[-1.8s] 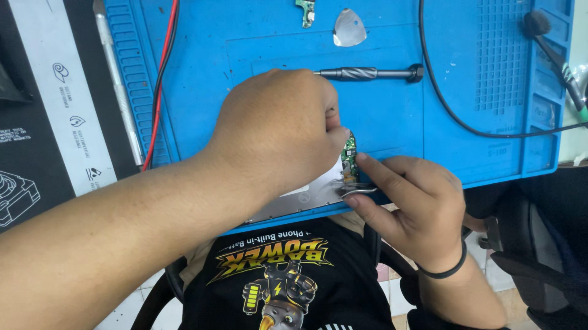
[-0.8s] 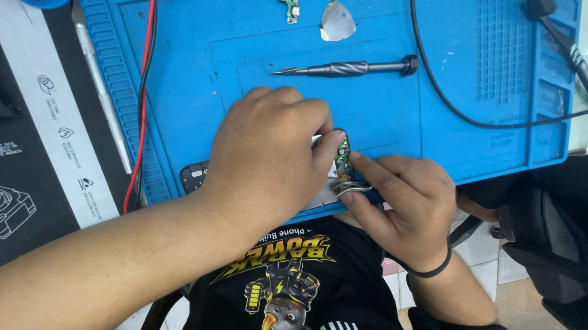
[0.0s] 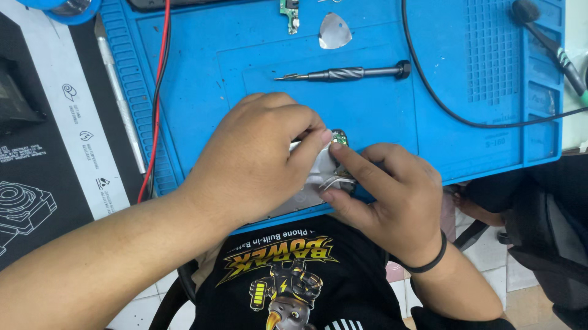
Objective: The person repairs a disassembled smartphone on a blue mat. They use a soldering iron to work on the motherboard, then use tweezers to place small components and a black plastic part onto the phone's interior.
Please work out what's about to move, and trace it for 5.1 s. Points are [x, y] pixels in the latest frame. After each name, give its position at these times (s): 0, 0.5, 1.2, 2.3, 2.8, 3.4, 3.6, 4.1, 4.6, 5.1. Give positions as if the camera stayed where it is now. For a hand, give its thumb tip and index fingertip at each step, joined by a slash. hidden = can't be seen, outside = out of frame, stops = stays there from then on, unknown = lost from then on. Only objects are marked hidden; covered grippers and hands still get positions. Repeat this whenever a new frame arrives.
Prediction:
metal tweezers: [340, 181] [353, 185] [414, 118] [421, 135] stops
small green circuit board: [339, 140] [343, 156] stops
left hand: [328, 137]/[317, 142] [327, 154]/[320, 138] [335, 221]/[337, 147] [337, 217]/[338, 143] [336, 220]/[338, 144] [337, 216]/[347, 149] [337, 218]/[345, 152] [334, 217]/[345, 148] [324, 217]/[352, 144] [313, 210]/[345, 147]
right hand: [324, 195]/[339, 148] [338, 198]/[351, 150] [408, 127]/[421, 100] [342, 196]/[350, 169] [352, 192]/[363, 160] [344, 198]/[347, 171] [349, 199]/[357, 173] [349, 189]/[357, 167] [350, 188]/[358, 168] [354, 197]/[370, 170]

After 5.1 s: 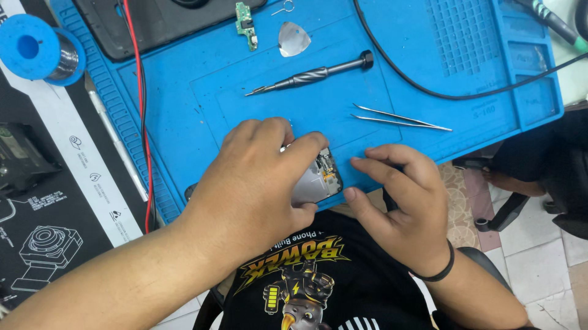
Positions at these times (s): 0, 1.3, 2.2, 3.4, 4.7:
disassembled smartphone body: [269, 188] [257, 213] [256, 222] [268, 177] [262, 173]
small green circuit board: [326, 156] [274, 218] [273, 231] [326, 151] [316, 140]
left hand: [307, 209]/[324, 144] [289, 251]/[267, 200] [289, 257]/[269, 220] [301, 203]/[328, 115] [298, 194]/[310, 138]
right hand: [349, 191]/[358, 161] [314, 265]/[323, 207] [309, 268]/[323, 214] [337, 163]/[339, 147] [324, 188]/[324, 147]

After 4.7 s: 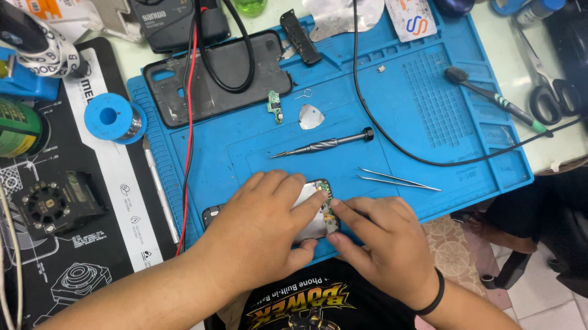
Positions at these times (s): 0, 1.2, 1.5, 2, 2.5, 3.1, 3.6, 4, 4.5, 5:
small green circuit board: [327, 196] [329, 200] [327, 195] [326, 192] [326, 193] [330, 209] [329, 208] [327, 207] hidden hidden
left hand: [311, 245]/[323, 195] [316, 247]/[329, 199] [319, 249]/[333, 203] [336, 207]/[324, 178] [337, 210]/[323, 188] [326, 210]/[335, 198] [321, 215]/[329, 206] [318, 215]/[323, 207] [319, 215]/[327, 206] [326, 219]/[329, 209]
right hand: [333, 239]/[334, 203] [334, 246]/[337, 215] [343, 246]/[348, 215] [343, 248]/[341, 219] [345, 250]/[345, 223] [346, 238]/[348, 213] [343, 244]/[348, 224] [338, 249]/[336, 224] [339, 252]/[336, 229] [340, 251]/[339, 227]

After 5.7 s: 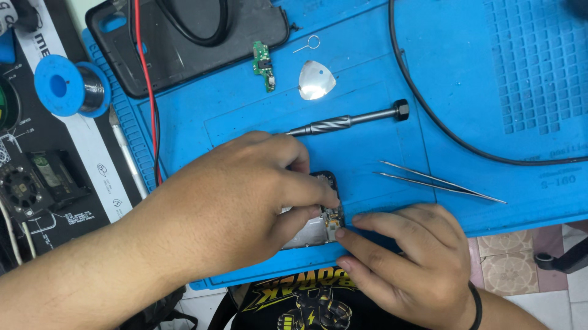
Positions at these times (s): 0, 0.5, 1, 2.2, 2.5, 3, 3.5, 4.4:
small green circuit board: hidden [332, 204] [333, 197] [333, 193] [332, 192] [336, 195] [335, 183] [336, 184]
left hand: [317, 228]/[329, 209] [321, 224]/[347, 195] [335, 186]/[324, 182] [310, 243]/[312, 189] [308, 243]/[313, 191] [312, 240]/[323, 187] stops
right hand: [341, 260]/[341, 236] [335, 253]/[341, 215] [334, 249]/[343, 212] [346, 243]/[341, 208] [344, 241]/[334, 207] [353, 233]/[350, 201] [349, 234]/[345, 205] [346, 236]/[349, 205]

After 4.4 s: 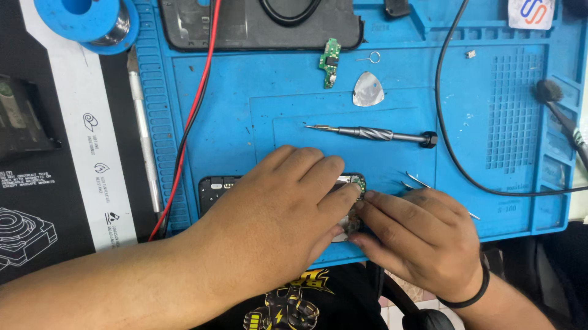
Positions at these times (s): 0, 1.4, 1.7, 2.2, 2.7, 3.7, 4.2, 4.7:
small green circuit board: [359, 188] hidden [363, 216] [363, 199] [363, 193] [360, 184] [363, 207] [361, 209]
left hand: [340, 239]/[353, 187] [366, 211]/[347, 202] [363, 204]/[348, 195] [360, 213]/[349, 197] [358, 208]/[353, 192] [363, 201]/[357, 175] [363, 196]/[352, 185] [364, 194]/[353, 185]
right hand: [353, 237]/[364, 208] [354, 249]/[364, 216] [353, 253]/[365, 223] [353, 253]/[365, 225] [353, 255]/[366, 227] [348, 251]/[359, 218] [345, 251]/[357, 216] [347, 254]/[363, 215]

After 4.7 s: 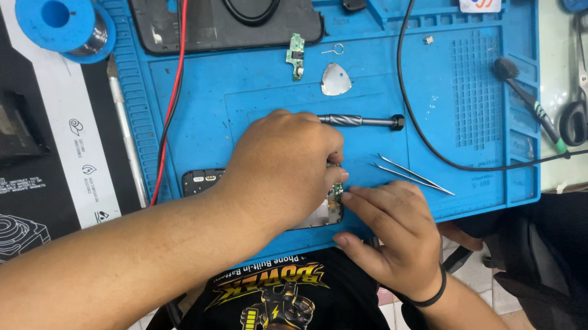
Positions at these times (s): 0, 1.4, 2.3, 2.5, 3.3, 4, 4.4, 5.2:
small green circuit board: [337, 189] [334, 176] stops
left hand: [342, 177]/[331, 169] [323, 166]/[330, 149] [318, 161]/[332, 148] [318, 163]/[332, 147] [317, 164]/[330, 153] [338, 232]/[328, 168] [335, 236]/[334, 176] [334, 243]/[333, 179]
right hand: [331, 237]/[343, 197] [320, 227]/[338, 180] [319, 225]/[333, 175] [323, 225]/[334, 173] [335, 240]/[348, 181] [328, 241]/[344, 195] [322, 244]/[340, 194] [322, 251]/[340, 201]

